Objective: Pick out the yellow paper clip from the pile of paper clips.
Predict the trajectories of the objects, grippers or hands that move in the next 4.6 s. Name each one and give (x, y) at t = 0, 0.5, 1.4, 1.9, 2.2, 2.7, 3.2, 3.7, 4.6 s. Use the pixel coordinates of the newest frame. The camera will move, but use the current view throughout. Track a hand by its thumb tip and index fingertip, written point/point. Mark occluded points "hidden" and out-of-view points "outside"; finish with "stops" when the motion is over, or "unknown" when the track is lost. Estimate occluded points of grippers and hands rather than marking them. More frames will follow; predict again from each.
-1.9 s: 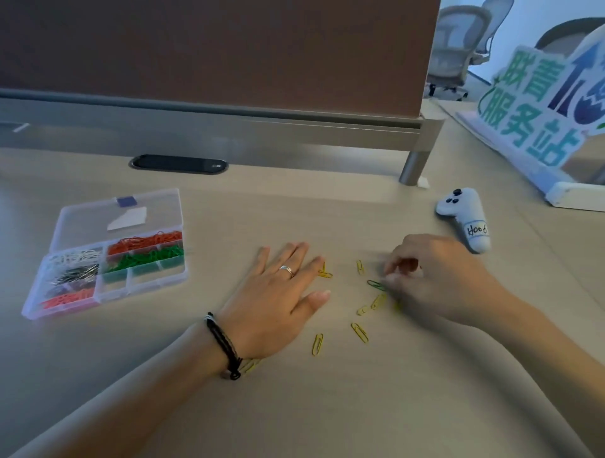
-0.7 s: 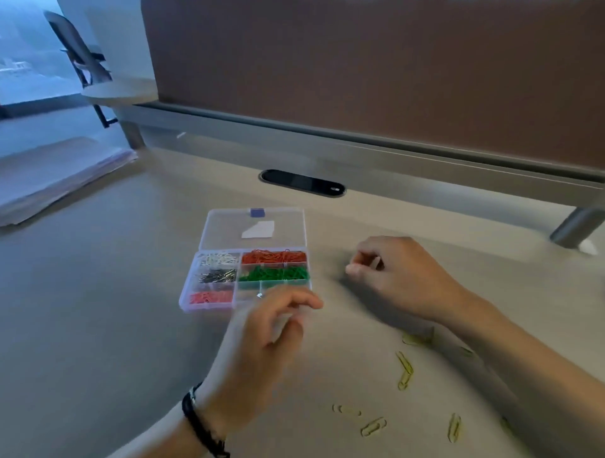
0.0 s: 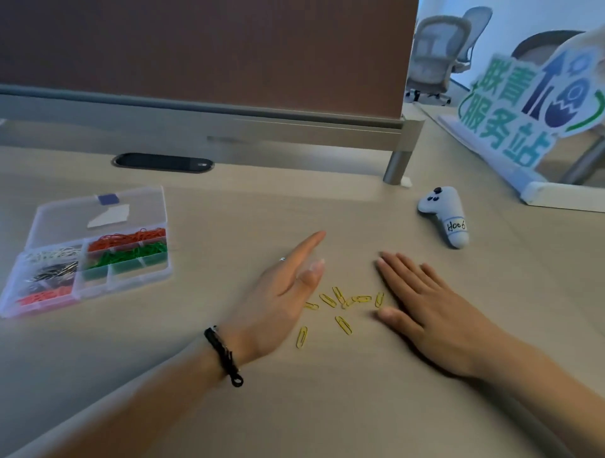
bunch of yellow paper clips: (338, 307) (292, 316) hidden hidden (286, 314) (281, 310) (220, 265) (235, 285) (223, 264)
left hand: (320, 265)/(326, 231) (269, 373)/(273, 274) (230, 245)/(253, 244) (236, 226)/(258, 245) (256, 244)/(294, 253) (256, 243)/(236, 253) (248, 247)/(246, 254) (263, 268)/(275, 287) (259, 285)/(261, 281)
right hand: (382, 307)/(377, 255) (349, 338)/(341, 271) (255, 317)/(269, 309) (256, 290)/(275, 294) (224, 251)/(241, 258) (301, 262)/(294, 258) (336, 313)/(323, 318) (315, 303)/(329, 306) (280, 299)/(277, 305)

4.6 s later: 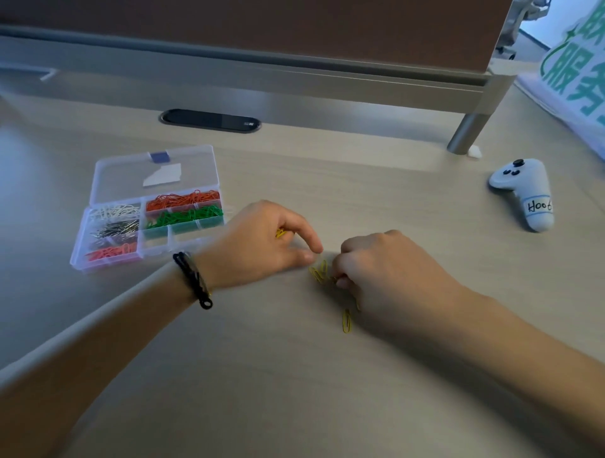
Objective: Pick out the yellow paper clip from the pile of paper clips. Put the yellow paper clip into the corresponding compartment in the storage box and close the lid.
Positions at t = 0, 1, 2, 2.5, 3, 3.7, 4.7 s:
bunch of yellow paper clips: (281, 233) (304, 253) (352, 323) (296, 245) (160, 199) (179, 220) (184, 222)
left hand: (319, 257)/(321, 254) (318, 244)/(313, 260) (317, 313)/(325, 312) (298, 241)/(303, 247) (163, 159)/(150, 179) (170, 151)/(180, 185) (170, 147)/(203, 185)
right hand: (341, 274)/(336, 279) (347, 251)/(347, 257) (395, 287)/(412, 292) (321, 239)/(324, 249) (240, 214)/(222, 215) (233, 222)/(218, 229) (232, 210)/(221, 225)

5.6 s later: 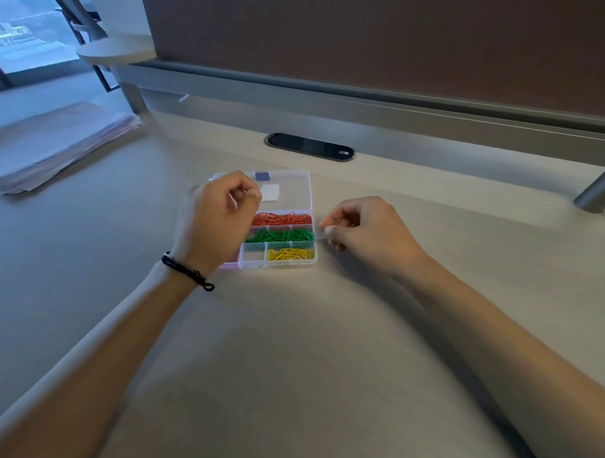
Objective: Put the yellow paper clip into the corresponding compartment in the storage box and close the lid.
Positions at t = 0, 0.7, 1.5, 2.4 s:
clear plastic storage box with hinged lid: (262, 222) (289, 219) (309, 226) (300, 237)
left hand: (248, 188)/(255, 198) (237, 220)/(223, 184) (292, 251)/(282, 189) (298, 211)/(311, 205)
right hand: (328, 228)/(325, 230) (304, 166)/(306, 145) (297, 213)/(300, 208) (306, 255)/(313, 240)

